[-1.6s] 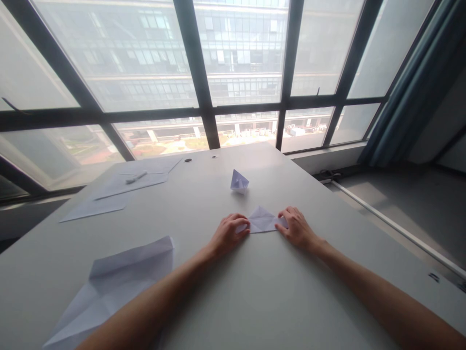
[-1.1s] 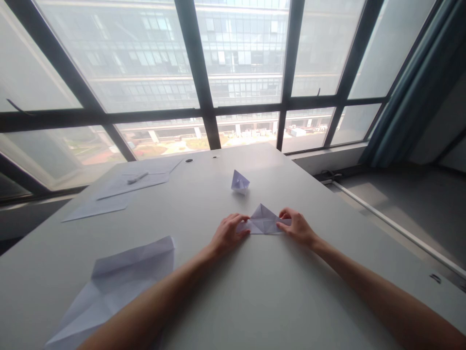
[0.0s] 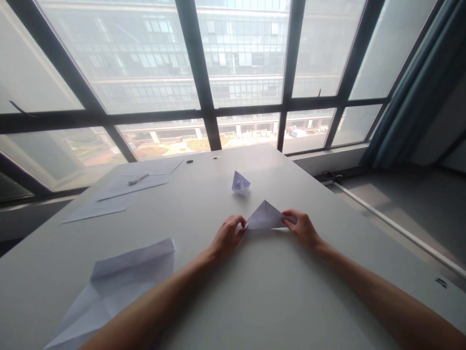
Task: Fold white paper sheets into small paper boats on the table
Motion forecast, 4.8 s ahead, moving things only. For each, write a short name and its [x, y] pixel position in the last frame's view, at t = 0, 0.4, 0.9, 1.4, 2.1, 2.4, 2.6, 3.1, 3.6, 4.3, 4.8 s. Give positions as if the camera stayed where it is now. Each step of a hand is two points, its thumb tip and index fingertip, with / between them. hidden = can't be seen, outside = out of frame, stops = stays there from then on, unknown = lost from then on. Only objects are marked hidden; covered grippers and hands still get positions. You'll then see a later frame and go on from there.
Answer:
left hand: [243, 229]/[245, 229] [244, 227]/[247, 226] [245, 226]/[246, 212] [247, 225]/[246, 216] [248, 226]/[246, 224] [246, 226]/[247, 227] [245, 225]/[247, 220] [246, 226]/[249, 227] [243, 223]/[246, 222] stops
right hand: [283, 220]/[280, 216] [282, 219]/[280, 216] [282, 219]/[280, 216] [282, 220]/[280, 217] [282, 218]/[281, 216] [282, 218]/[281, 217] [282, 219]/[280, 217] [281, 220]/[279, 218] [290, 208]/[285, 206] [284, 216]/[287, 209] [285, 219]/[281, 218]

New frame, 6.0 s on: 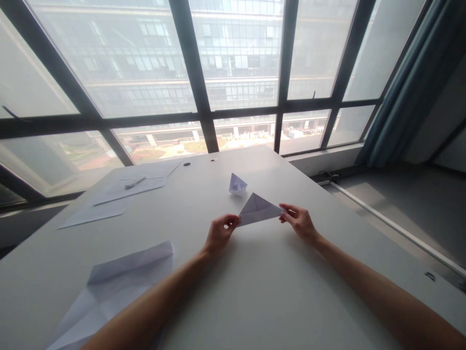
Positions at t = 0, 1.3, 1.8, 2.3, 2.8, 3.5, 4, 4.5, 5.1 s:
partly folded white paper: [257, 209] [259, 222] [260, 223] [259, 223] [257, 226] stops
left hand: [239, 221]/[241, 220] [238, 229]/[246, 230] [242, 230]/[248, 230] [243, 231]/[254, 234] [248, 237]/[257, 233] [251, 247]/[262, 230] [252, 244]/[262, 231] [253, 255]/[262, 233] [249, 240]/[258, 226]
right hand: [281, 213]/[279, 206] [285, 222]/[280, 222] [284, 222]/[282, 227] [277, 228]/[271, 231] [268, 242]/[261, 235] [266, 241]/[262, 221] [268, 232]/[268, 215] [266, 241]/[259, 225] [267, 238]/[262, 224]

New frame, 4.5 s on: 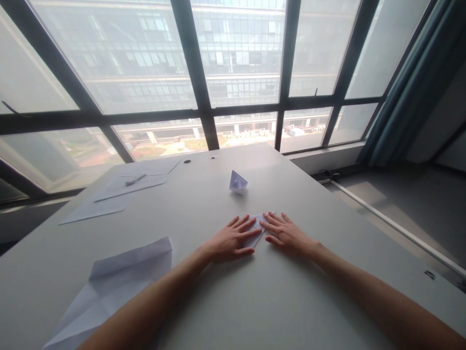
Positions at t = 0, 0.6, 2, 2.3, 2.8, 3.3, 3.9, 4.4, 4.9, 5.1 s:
left hand: [253, 252]/[262, 231] [248, 237]/[258, 223] [252, 237]/[250, 229] [252, 234]/[251, 225] [251, 231]/[250, 225] [248, 223]/[250, 214] [241, 218]/[249, 222] [253, 239]/[260, 225] [252, 241]/[259, 229] [253, 244]/[261, 226]
right hand: [266, 239]/[259, 222] [267, 235]/[262, 221] [269, 232]/[267, 230] [268, 234]/[266, 229] [273, 230]/[265, 224] [275, 221]/[275, 201] [272, 228]/[261, 221] [266, 248]/[258, 243] [268, 248]/[264, 245] [267, 250]/[260, 243]

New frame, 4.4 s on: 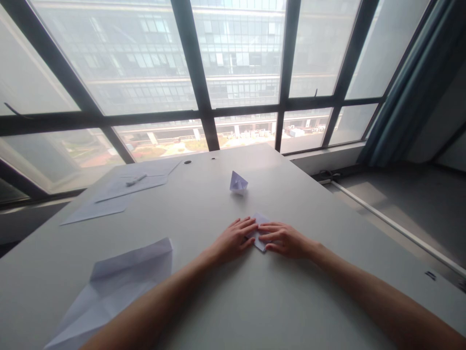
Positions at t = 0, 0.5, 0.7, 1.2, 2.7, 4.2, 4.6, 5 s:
right hand: [267, 249]/[258, 243] [268, 248]/[264, 246] [268, 250]/[261, 244] [266, 249]/[256, 234] stops

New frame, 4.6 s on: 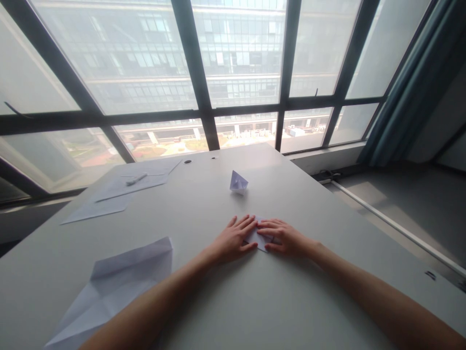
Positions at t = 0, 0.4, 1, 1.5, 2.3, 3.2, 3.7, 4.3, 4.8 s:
left hand: [256, 245]/[260, 222] [252, 235]/[259, 223] [251, 236]/[259, 226] [250, 237]/[256, 238] [252, 239]/[256, 235] [248, 233]/[255, 233] [249, 233]/[255, 226] [250, 230]/[251, 221] [250, 233]/[259, 225]
right hand: [266, 249]/[256, 233] [266, 248]/[256, 232] [266, 248]/[256, 232] [270, 239]/[262, 237] [270, 241]/[266, 234] [275, 229]/[267, 229] [271, 231]/[265, 230] [270, 238]/[266, 237] [268, 241]/[259, 230]

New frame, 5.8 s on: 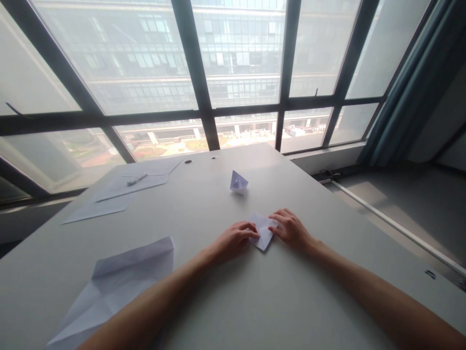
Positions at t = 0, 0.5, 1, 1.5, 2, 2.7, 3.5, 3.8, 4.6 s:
partly folded white paper: [262, 231] [263, 231] [261, 225] [262, 219] [260, 218] [259, 228] stops
left hand: [250, 236]/[262, 240] [256, 241]/[263, 240] [249, 229]/[252, 219] [249, 227]/[249, 216] [244, 220]/[245, 221] [254, 241]/[256, 231] [253, 238]/[258, 229] stops
right hand: [270, 228]/[267, 221] [270, 231]/[270, 223] [271, 225]/[273, 215] [272, 218]/[274, 211] [274, 219]/[271, 217] [270, 233]/[265, 231] [269, 234]/[263, 235] [268, 235]/[262, 235] [269, 232]/[263, 227]

